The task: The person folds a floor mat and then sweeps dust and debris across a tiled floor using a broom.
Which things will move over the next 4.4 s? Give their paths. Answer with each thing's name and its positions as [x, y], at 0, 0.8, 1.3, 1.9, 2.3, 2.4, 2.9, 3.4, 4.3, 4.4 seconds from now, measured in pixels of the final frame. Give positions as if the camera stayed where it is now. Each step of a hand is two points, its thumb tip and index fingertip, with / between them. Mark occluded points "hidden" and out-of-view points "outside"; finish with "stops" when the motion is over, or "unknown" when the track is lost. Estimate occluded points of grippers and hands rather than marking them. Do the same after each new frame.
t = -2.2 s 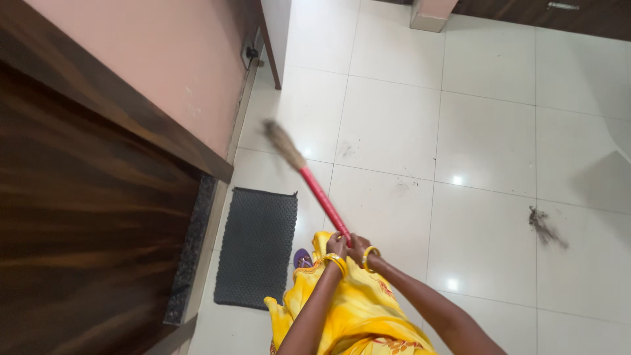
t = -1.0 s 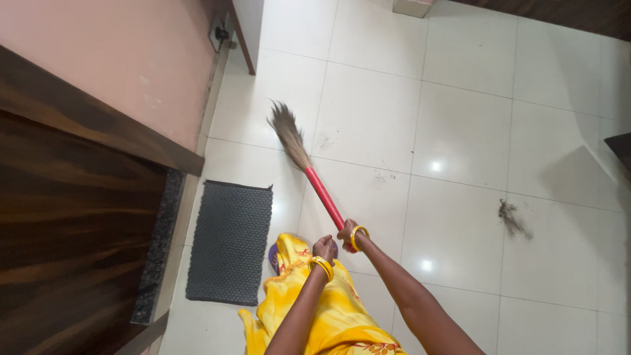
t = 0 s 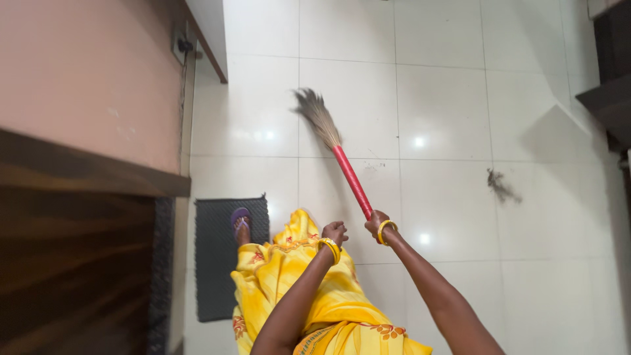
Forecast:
grass broom with red handle: [339, 154] [297, 146] [306, 179] [325, 232] [266, 144] [263, 120] [274, 146] [336, 170] [292, 117] [299, 114]
left hand: [343, 224]/[342, 220] [276, 214]/[280, 211] [297, 247]/[302, 243] [294, 242]/[298, 246] [223, 172]/[231, 176] [218, 166]/[226, 170] [229, 182]/[233, 188] [270, 220]/[287, 214] [138, 124]/[200, 97] [137, 128]/[197, 100]
right hand: [370, 227]/[372, 224] [290, 232]/[294, 229] [296, 264]/[301, 262] [295, 239]/[292, 241] [222, 171]/[224, 175] [225, 159]/[228, 163] [231, 189]/[240, 196] [262, 224]/[265, 226] [256, 181]/[261, 182] [255, 186]/[261, 185]

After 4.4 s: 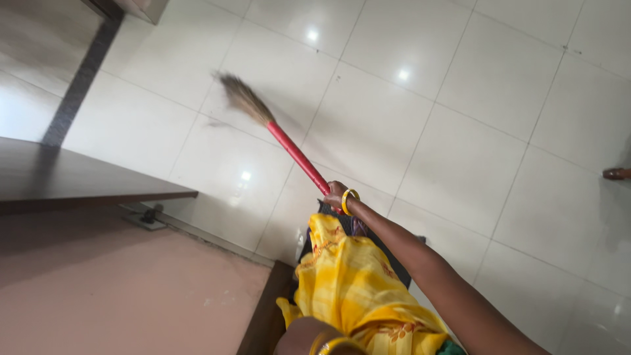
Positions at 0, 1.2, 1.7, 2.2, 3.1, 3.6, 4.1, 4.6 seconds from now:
grass broom with red handle: [277, 132] [411, 107] [302, 103] [339, 112] [402, 82] [292, 64] [344, 77] [451, 89]
left hand: [377, 260]/[368, 198] [369, 181]/[368, 177] [355, 176]/[351, 172] [374, 168]/[372, 167] [366, 148]/[366, 145] [332, 121]/[327, 120] [351, 129]/[350, 129] [384, 144]/[385, 142]
right hand: [328, 202]/[328, 196] [400, 160]/[406, 159] [347, 158]/[348, 155] [376, 167]/[376, 163] [400, 140]/[403, 139] [343, 135]/[343, 129] [367, 151]/[368, 147] [420, 161]/[423, 159]

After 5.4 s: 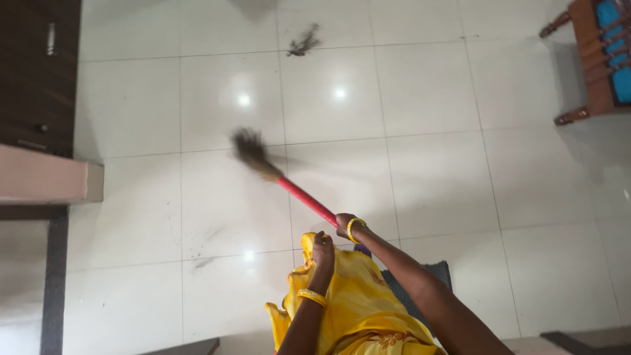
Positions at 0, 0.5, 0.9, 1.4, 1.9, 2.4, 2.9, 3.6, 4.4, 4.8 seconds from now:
grass broom with red handle: [285, 183] [355, 150] [374, 188] [296, 180] [412, 118] [365, 115] [318, 85] [405, 52] [300, 58] [238, 122]
left hand: [329, 233]/[323, 228] [357, 231]/[356, 224] [361, 235]/[360, 229] [344, 230]/[336, 225] [366, 187]/[359, 184] [381, 163]/[376, 161] [349, 134]/[347, 132] [358, 112]/[357, 110] [353, 113]/[353, 112] [318, 151]/[316, 150]
right hand: [343, 230]/[341, 227] [375, 225]/[376, 220] [379, 252]/[384, 253] [350, 244]/[351, 239] [420, 179]/[421, 178] [402, 165]/[402, 166] [379, 143]/[377, 138] [412, 93]/[415, 95] [351, 85]/[349, 86] [300, 134]/[298, 137]

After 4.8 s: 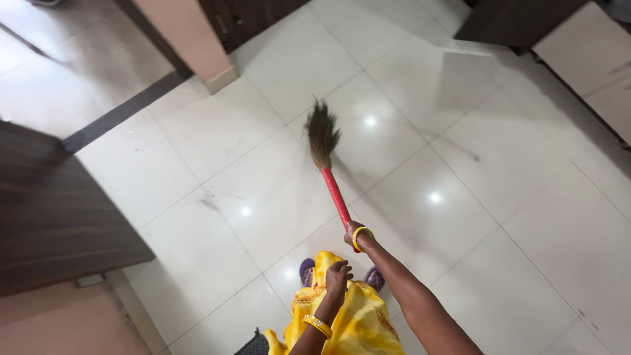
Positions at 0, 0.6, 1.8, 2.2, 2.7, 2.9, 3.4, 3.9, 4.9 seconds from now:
grass broom with red handle: [327, 175] [305, 186] [404, 201] [478, 251] [355, 215] [335, 195] [469, 240] [433, 218] [345, 208]
left hand: [346, 266]/[348, 260] [321, 256]/[324, 251] [401, 286]/[401, 280] [412, 296]/[413, 291] [361, 278]/[354, 270] [350, 266]/[341, 257] [376, 282]/[376, 274] [350, 273]/[351, 268] [351, 262]/[352, 257]
right hand: [353, 236]/[350, 234] [342, 246]/[342, 243] [424, 295]/[424, 285] [449, 305]/[452, 305] [364, 288]/[366, 287] [359, 281]/[361, 275] [422, 303]/[427, 301] [413, 276]/[417, 273] [374, 287]/[371, 285]

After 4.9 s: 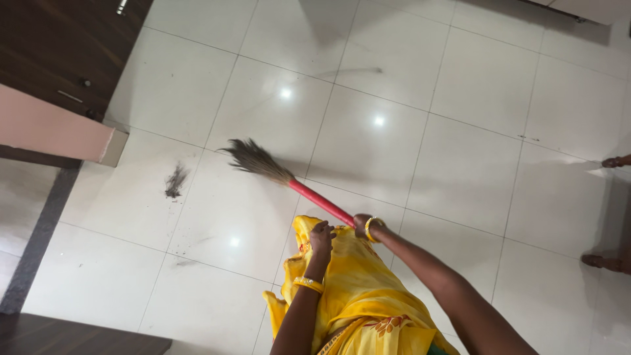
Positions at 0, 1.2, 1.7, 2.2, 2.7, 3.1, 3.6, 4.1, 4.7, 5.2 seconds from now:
grass broom with red handle: [295, 185] [325, 106] [255, 139] [312, 110] [422, 50] [370, 60] [308, 67] [391, 15] [295, 59] [316, 67]
left hand: [329, 225]/[328, 220] [360, 175]/[360, 173] [326, 180]/[325, 178] [343, 165]/[342, 163] [368, 124]/[367, 123] [379, 111]/[375, 110] [370, 112]/[361, 115] [375, 110]/[369, 112] [365, 115]/[362, 119] [360, 118]/[355, 119]
right hand: [360, 231]/[357, 230] [367, 150]/[364, 149] [334, 176]/[332, 172] [375, 166]/[372, 159] [417, 108]/[420, 107] [398, 110]/[397, 109] [382, 107]/[378, 103] [409, 74]/[411, 72] [359, 85]/[355, 86] [365, 104]/[367, 98]

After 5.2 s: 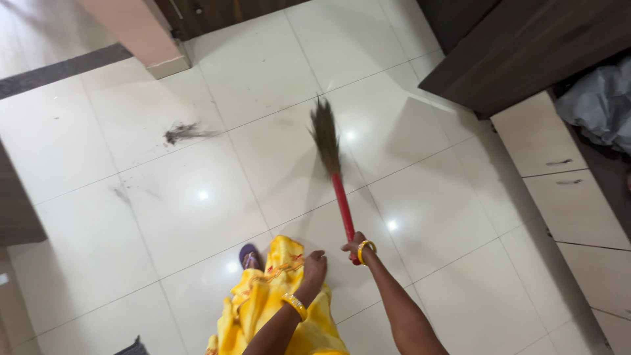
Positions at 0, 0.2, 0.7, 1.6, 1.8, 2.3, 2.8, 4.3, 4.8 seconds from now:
grass broom with red handle: [337, 179] [319, 179] [259, 157] [267, 186] [294, 173] [437, 229] [392, 175] [490, 177] [424, 103]
left hand: [325, 255]/[323, 249] [310, 253]/[310, 247] [268, 248]/[269, 243] [271, 246]/[277, 240] [278, 246]/[283, 239] [333, 237]/[338, 234] [366, 226]/[363, 218] [413, 204]/[412, 202] [403, 188]/[401, 187]
right hand: [342, 247]/[349, 243] [324, 255]/[327, 251] [291, 240]/[293, 232] [282, 270]/[284, 264] [303, 269]/[306, 260] [395, 267]/[399, 269] [376, 241]/[378, 238] [448, 209]/[450, 211] [423, 165]/[424, 163]

